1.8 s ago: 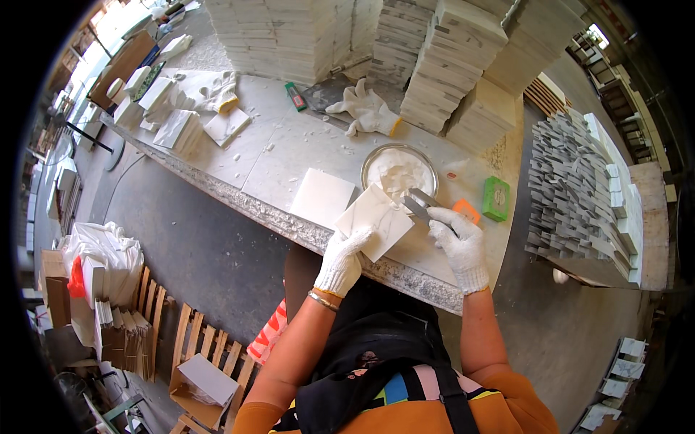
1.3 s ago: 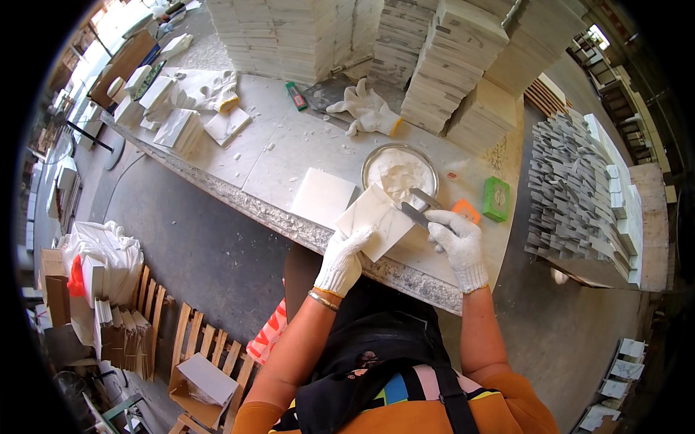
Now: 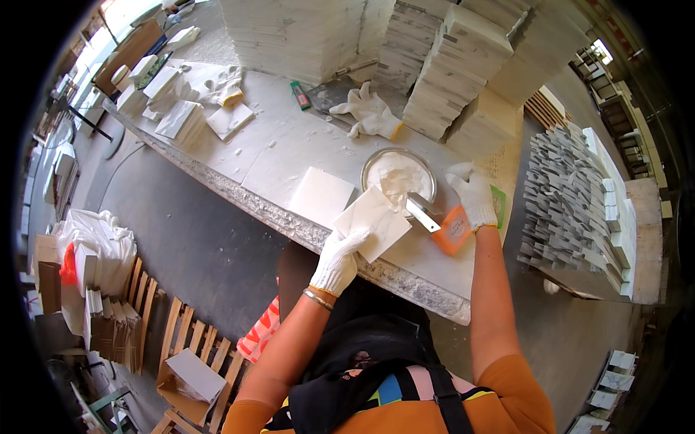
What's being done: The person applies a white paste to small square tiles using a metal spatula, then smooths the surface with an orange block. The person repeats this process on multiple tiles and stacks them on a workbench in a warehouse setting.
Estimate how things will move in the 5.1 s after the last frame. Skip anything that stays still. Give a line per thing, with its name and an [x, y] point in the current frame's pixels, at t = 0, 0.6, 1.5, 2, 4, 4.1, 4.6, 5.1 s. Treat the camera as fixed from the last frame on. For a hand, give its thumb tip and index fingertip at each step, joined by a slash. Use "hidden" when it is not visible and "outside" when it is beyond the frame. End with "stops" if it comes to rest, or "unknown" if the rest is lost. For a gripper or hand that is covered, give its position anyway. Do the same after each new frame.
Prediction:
white veined marble tile: [372, 222] [372, 224] [371, 223] hidden [359, 214] [367, 225] stops
flat metal scraper blade: [424, 217] [424, 217] hidden hidden [412, 211] [415, 205] stops
small translucent glue bottle: [456, 177] [428, 221] [421, 219] [420, 219] [452, 178] stops
right hand: [446, 180]/[450, 172] [427, 230]/[425, 220] [422, 232]/[420, 224] [423, 231]/[420, 223] [416, 220]/[419, 210] [424, 215]/[423, 204] [424, 214]/[419, 209] [430, 215]/[425, 206]

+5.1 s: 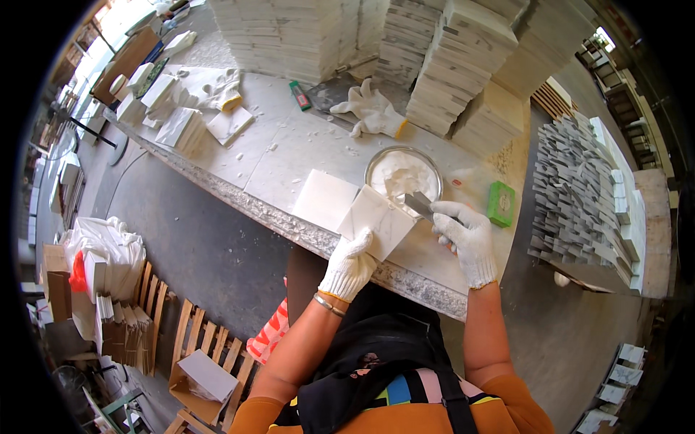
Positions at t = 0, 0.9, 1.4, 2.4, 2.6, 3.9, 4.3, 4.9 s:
flat metal scraper blade: [419, 206] [415, 211] [415, 210] [416, 211] [411, 212] [432, 215] stops
small translucent glue bottle: [462, 178] [462, 178] [462, 178] [462, 178] [462, 178] [467, 182] [453, 206] [434, 219]
right hand: [439, 217]/[434, 207] [433, 224]/[430, 211] [433, 224]/[432, 211] [438, 224]/[434, 212] [435, 225]/[431, 213] [458, 184]/[461, 173] [449, 222]/[451, 202] [433, 230]/[431, 217]

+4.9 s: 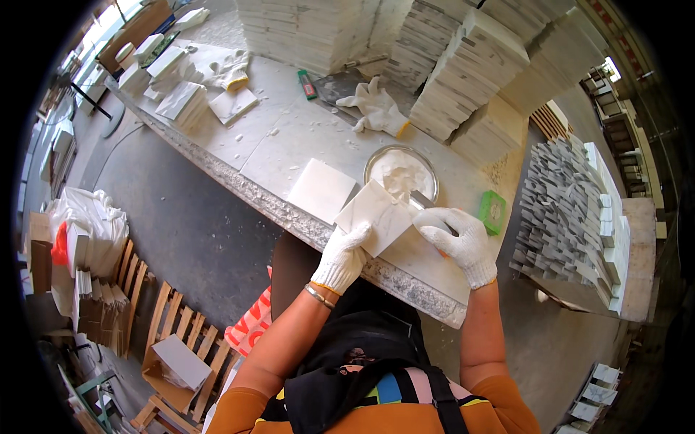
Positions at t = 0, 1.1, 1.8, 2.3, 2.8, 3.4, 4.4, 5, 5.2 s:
white veined marble tile: [375, 217] [375, 217] [374, 218] [375, 218] [375, 217] [374, 216] [377, 169] [450, 251] [461, 274]
flat metal scraper blade: [425, 215] [425, 215] [425, 215] [425, 215] [425, 215] [425, 215] [412, 176] [488, 272] [483, 291]
small translucent glue bottle: [428, 219] [427, 218] [426, 218] [426, 219] [471, 181] [454, 182] stops
left hand: [367, 224]/[367, 201] [369, 225]/[366, 200] [368, 225]/[368, 201] [369, 225]/[368, 201] [368, 225]/[367, 203] [366, 224]/[362, 199] [381, 181]/[378, 166] [449, 249]/[454, 228] [461, 274]/[465, 258]
right hand: [426, 229]/[425, 217] [426, 230]/[427, 216] [425, 231]/[427, 216] [428, 231]/[426, 218] [467, 192]/[470, 181] [464, 197]/[469, 186] [426, 194]/[427, 179] [490, 291]/[498, 278] [483, 310]/[489, 299]

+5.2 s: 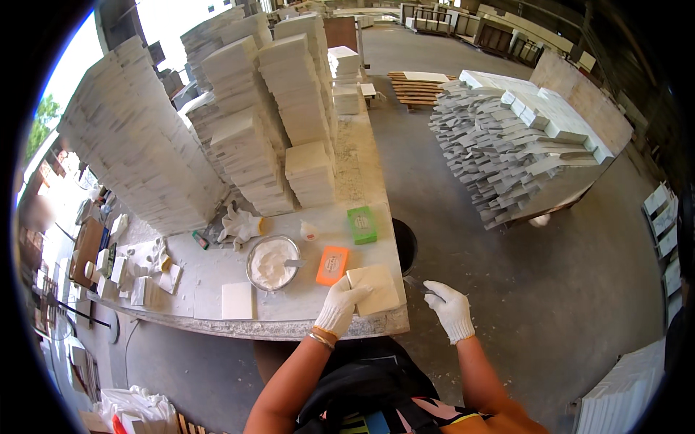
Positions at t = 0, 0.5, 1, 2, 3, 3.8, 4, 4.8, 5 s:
white veined marble tile: [372, 289] [374, 285] [379, 286] [390, 292] stops
flat metal scraper blade: [417, 283] [413, 298] [426, 291] [413, 286] [409, 295] [404, 284] [403, 287] [401, 290] [400, 298]
left hand: [367, 289]/[369, 274] [372, 284]/[349, 273] [382, 310]/[376, 273] [388, 313]/[385, 275] stops
right hand: [428, 298]/[428, 285] [418, 312]/[416, 299] [433, 304]/[430, 295] [422, 294]/[416, 281] [423, 306]/[414, 291] [416, 291]/[408, 280] [415, 293]/[407, 283] [413, 295]/[405, 285] [414, 299]/[403, 288]

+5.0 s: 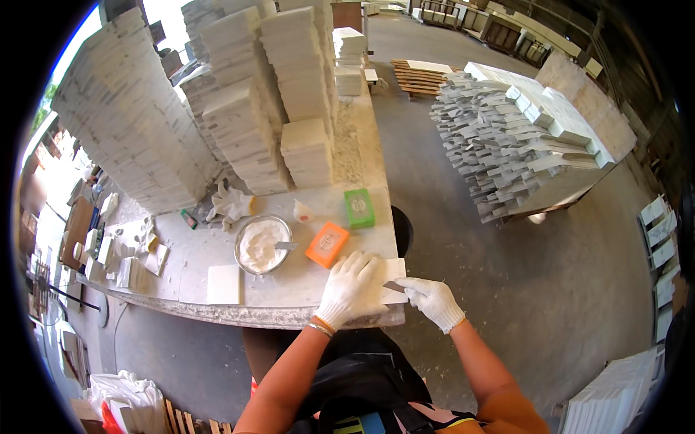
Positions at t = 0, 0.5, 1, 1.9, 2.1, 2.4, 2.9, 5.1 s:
white veined marble tile: [386, 281] [385, 280] [391, 281] [355, 273] [357, 275] [363, 286] [367, 285] [396, 274]
flat metal scraper blade: [395, 288] [429, 290] [430, 281] [404, 255] [377, 247] [272, 249] [273, 259] [273, 259]
orange sanding block: [327, 244] [327, 244] [327, 244] [327, 244] [327, 244] [327, 244] [327, 244] [417, 258]
left hand: [381, 300]/[379, 263] [382, 303]/[377, 258] [397, 298]/[391, 253] [342, 279]/[346, 266] [351, 285]/[353, 273] [352, 287]/[352, 277] [357, 291]/[360, 277] [391, 292]/[394, 260]
right hand: [410, 290]/[399, 278] [437, 301]/[433, 283] [430, 294]/[424, 294] [417, 263]/[410, 249] [393, 253]/[386, 243] [291, 243]/[283, 234] [306, 228]/[298, 215] [414, 252]/[421, 236]

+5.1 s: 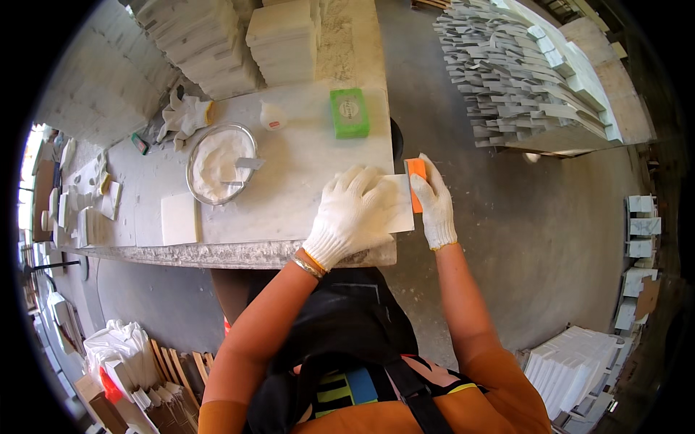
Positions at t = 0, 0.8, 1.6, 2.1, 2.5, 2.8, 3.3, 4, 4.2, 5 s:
orange sanding block: [417, 184] [419, 188] [418, 185] [429, 193] [424, 192] [420, 190] [420, 181] [420, 202] [419, 178] [265, 221]
left hand: [383, 225]/[390, 186] [384, 219]/[390, 187] [383, 217]/[389, 187] [386, 221]/[389, 188] [385, 218]/[388, 187] [385, 220]/[388, 188] [383, 220]/[389, 189] [382, 220]/[386, 188] [386, 220]/[389, 188] [383, 193]/[378, 169]
right hand: [416, 179]/[424, 157] [419, 180]/[426, 161] [417, 178]/[426, 158] [426, 183]/[428, 166] [423, 185]/[427, 167] [418, 181]/[425, 164] [418, 174]/[429, 154] [416, 195]/[428, 168] [415, 171]/[425, 154] [280, 234]/[265, 204]

